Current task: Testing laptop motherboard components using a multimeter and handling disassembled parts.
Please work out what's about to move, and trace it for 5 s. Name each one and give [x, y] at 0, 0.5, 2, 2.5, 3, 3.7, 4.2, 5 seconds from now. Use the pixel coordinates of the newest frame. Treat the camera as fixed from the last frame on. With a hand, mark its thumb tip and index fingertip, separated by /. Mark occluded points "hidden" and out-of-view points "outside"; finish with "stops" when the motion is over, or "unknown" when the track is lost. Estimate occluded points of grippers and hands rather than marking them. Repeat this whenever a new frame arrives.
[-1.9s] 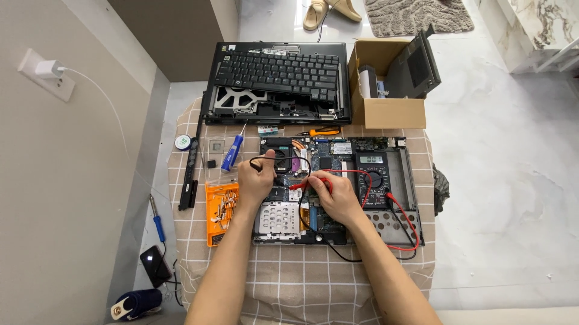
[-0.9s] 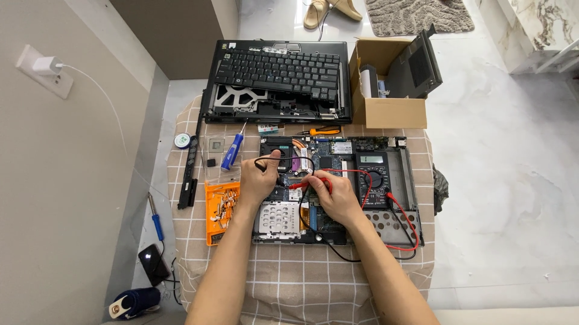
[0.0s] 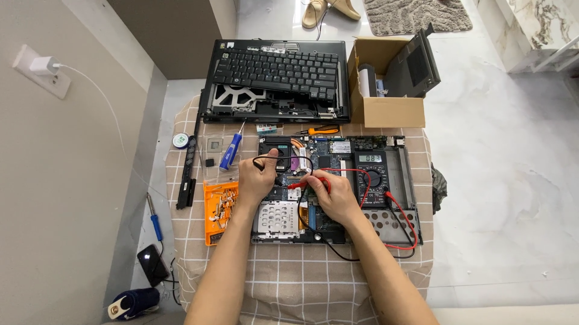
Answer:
red multimeter probe: [307, 183] [307, 183] [319, 178] [324, 185] stops
black multimeter probe: [268, 173] [268, 174] [269, 173] [275, 174] [278, 181] stops
left hand: [277, 150]/[272, 181] [277, 150]/[272, 181] [281, 151]/[273, 179] [290, 158]/[285, 179] [297, 179]/[292, 188] stops
right hand: [306, 176]/[301, 183] [306, 176]/[301, 183] [325, 167]/[312, 177] [330, 168]/[319, 186] stops

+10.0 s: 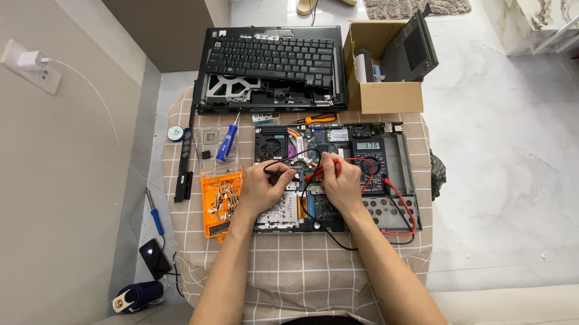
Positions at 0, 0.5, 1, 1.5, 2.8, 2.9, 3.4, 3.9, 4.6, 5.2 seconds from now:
red multimeter probe: [319, 172] [320, 171] [319, 171] [319, 171] [320, 171] [320, 171] [325, 166] [335, 147] [340, 149] [333, 151]
black multimeter probe: [278, 173] [275, 174] [278, 173] [278, 173] [280, 177] [280, 176] [276, 174] [280, 168] [281, 155] [299, 128]
left hand: [295, 168]/[291, 177] [293, 169]/[289, 179] [294, 169]/[291, 177] [294, 170]/[291, 177] [298, 174]/[295, 178] [298, 174]/[295, 178] [295, 171]/[293, 178] [291, 167]/[294, 160] [284, 159]/[291, 148] [305, 122]/[308, 131]
right hand: [322, 154]/[317, 175] [323, 154]/[317, 174] [322, 154]/[317, 174] [323, 154]/[318, 174] [322, 155]/[318, 175] [321, 155]/[317, 175] [333, 149]/[320, 165] [333, 149]/[335, 139] [341, 148]/[337, 145] [333, 146]/[335, 153]

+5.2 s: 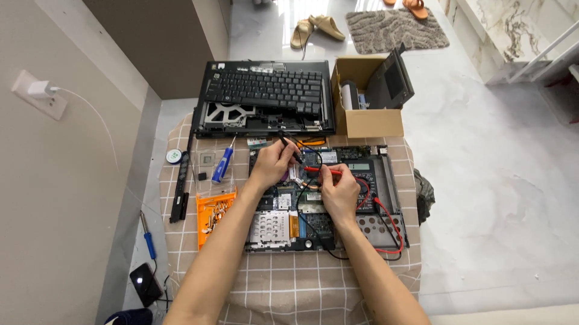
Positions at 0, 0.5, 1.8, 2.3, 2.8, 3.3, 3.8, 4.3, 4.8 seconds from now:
red multimeter probe: [322, 171] [319, 160] stops
right hand: [322, 166]/[324, 173] [311, 160]/[316, 157] [316, 150]/[319, 151] stops

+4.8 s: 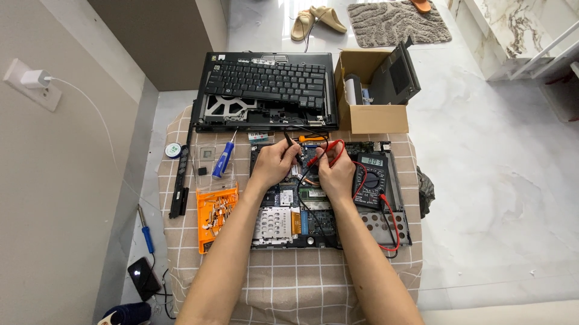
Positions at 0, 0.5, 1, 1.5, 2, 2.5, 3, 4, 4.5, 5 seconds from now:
black multimeter probe: [292, 147] [293, 147] [294, 148] [293, 147] [282, 140] [282, 139] [287, 142] stops
left hand: [300, 145]/[299, 153] [300, 145]/[299, 153] [300, 145]/[300, 153] [300, 145]/[300, 153] [289, 135]/[292, 140] stops

